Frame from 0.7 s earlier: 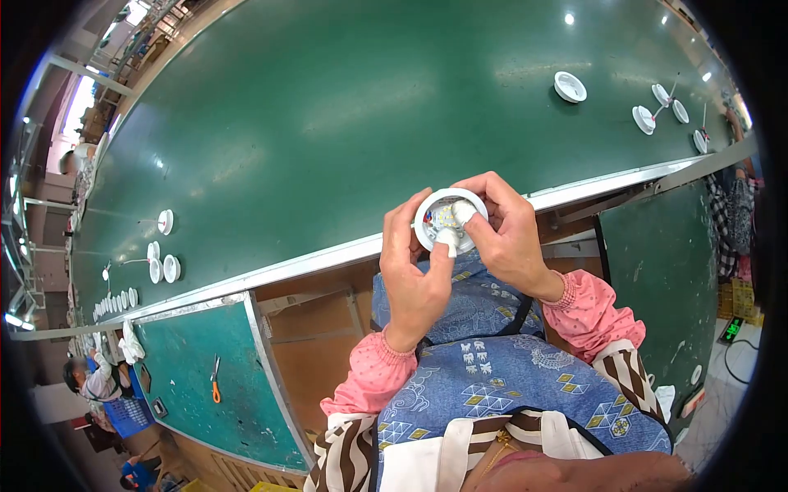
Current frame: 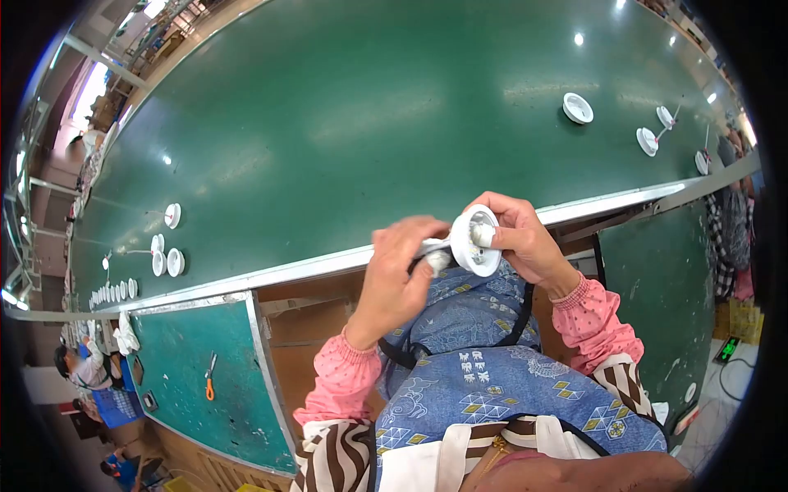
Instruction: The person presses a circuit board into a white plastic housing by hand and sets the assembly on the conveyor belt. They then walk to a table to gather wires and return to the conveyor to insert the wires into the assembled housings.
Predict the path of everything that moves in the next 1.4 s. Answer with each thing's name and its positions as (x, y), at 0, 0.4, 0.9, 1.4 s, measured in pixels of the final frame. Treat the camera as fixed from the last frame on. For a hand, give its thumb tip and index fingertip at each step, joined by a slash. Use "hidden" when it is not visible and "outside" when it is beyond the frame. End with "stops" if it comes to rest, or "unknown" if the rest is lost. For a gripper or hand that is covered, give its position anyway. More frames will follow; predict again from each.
white round plastic housing with circuit board and wire: (475, 240) (482, 224) (472, 224) (460, 231)
left hand: (437, 258)/(442, 229) (469, 254)/(479, 242) (451, 262)/(465, 241) (428, 261)/(433, 250)
right hand: (478, 235)/(466, 223) (480, 224)/(465, 196) (473, 224)/(462, 204) (465, 201)/(453, 202)

